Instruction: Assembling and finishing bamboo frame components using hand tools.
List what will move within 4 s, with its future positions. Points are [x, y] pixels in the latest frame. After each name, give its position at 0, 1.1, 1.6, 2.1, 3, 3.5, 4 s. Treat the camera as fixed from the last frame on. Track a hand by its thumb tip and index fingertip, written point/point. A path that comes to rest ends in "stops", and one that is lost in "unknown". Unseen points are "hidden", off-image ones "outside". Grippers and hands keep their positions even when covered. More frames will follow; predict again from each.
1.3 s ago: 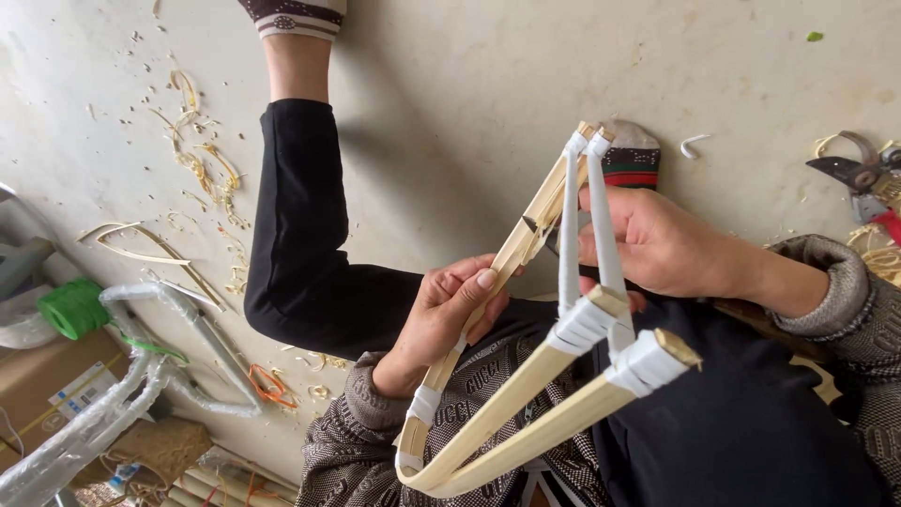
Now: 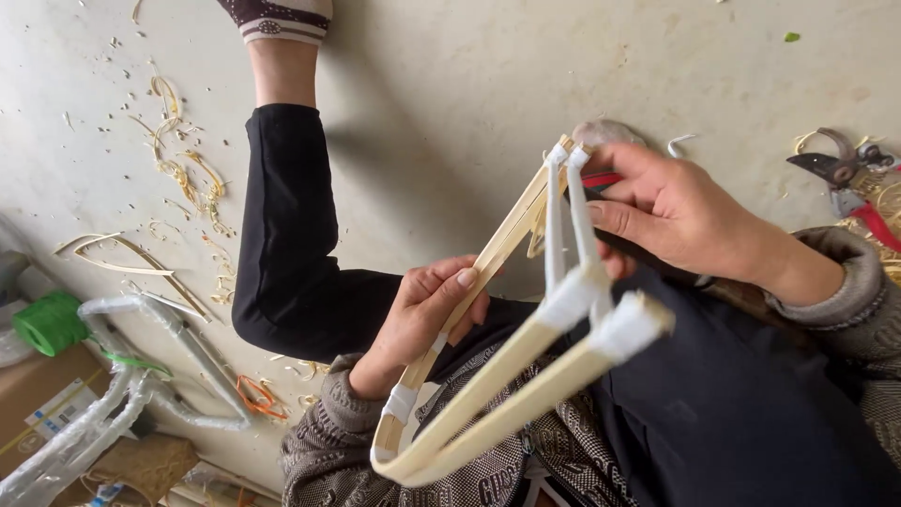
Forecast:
U-shaped bamboo frame with white crossbars: [500, 338] [559, 204] [564, 231] [564, 294] [576, 289] [512, 312] [413, 130]
knife with wooden handle: [626, 246] [697, 200] [643, 263] [597, 219] [591, 248] [634, 255] [629, 109]
left hand: [470, 273]/[499, 265] [501, 168]/[527, 162] [515, 189]/[538, 185] [495, 226]/[522, 234] [485, 209]/[517, 210] [471, 245]/[499, 248] [345, 189]/[348, 166]
right hand: [592, 216]/[560, 196] [632, 104]/[635, 99] [568, 200]/[553, 183] [597, 208]/[586, 186] [555, 214]/[531, 195] [577, 195]/[553, 176] [622, 117]/[620, 89]

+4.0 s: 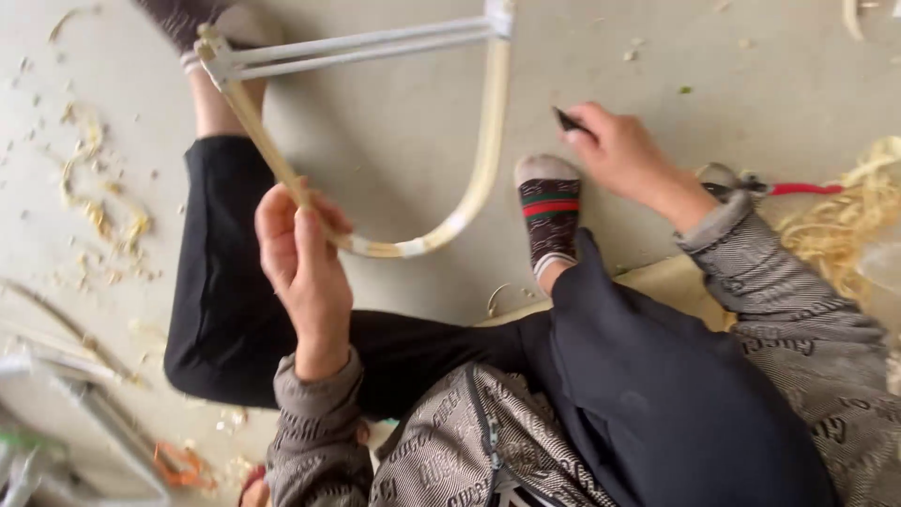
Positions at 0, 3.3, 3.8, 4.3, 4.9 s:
U-shaped bamboo frame with white crossbars: [373, 148] hidden hidden outside outside
bunch of taped bamboo frames: hidden hidden [363, 96] [407, 124] [515, 219]
left hand: [305, 208]/[307, 185] [228, 38]/outside [240, 155]/outside [233, 151]/[80, 70] [301, 141]/outside

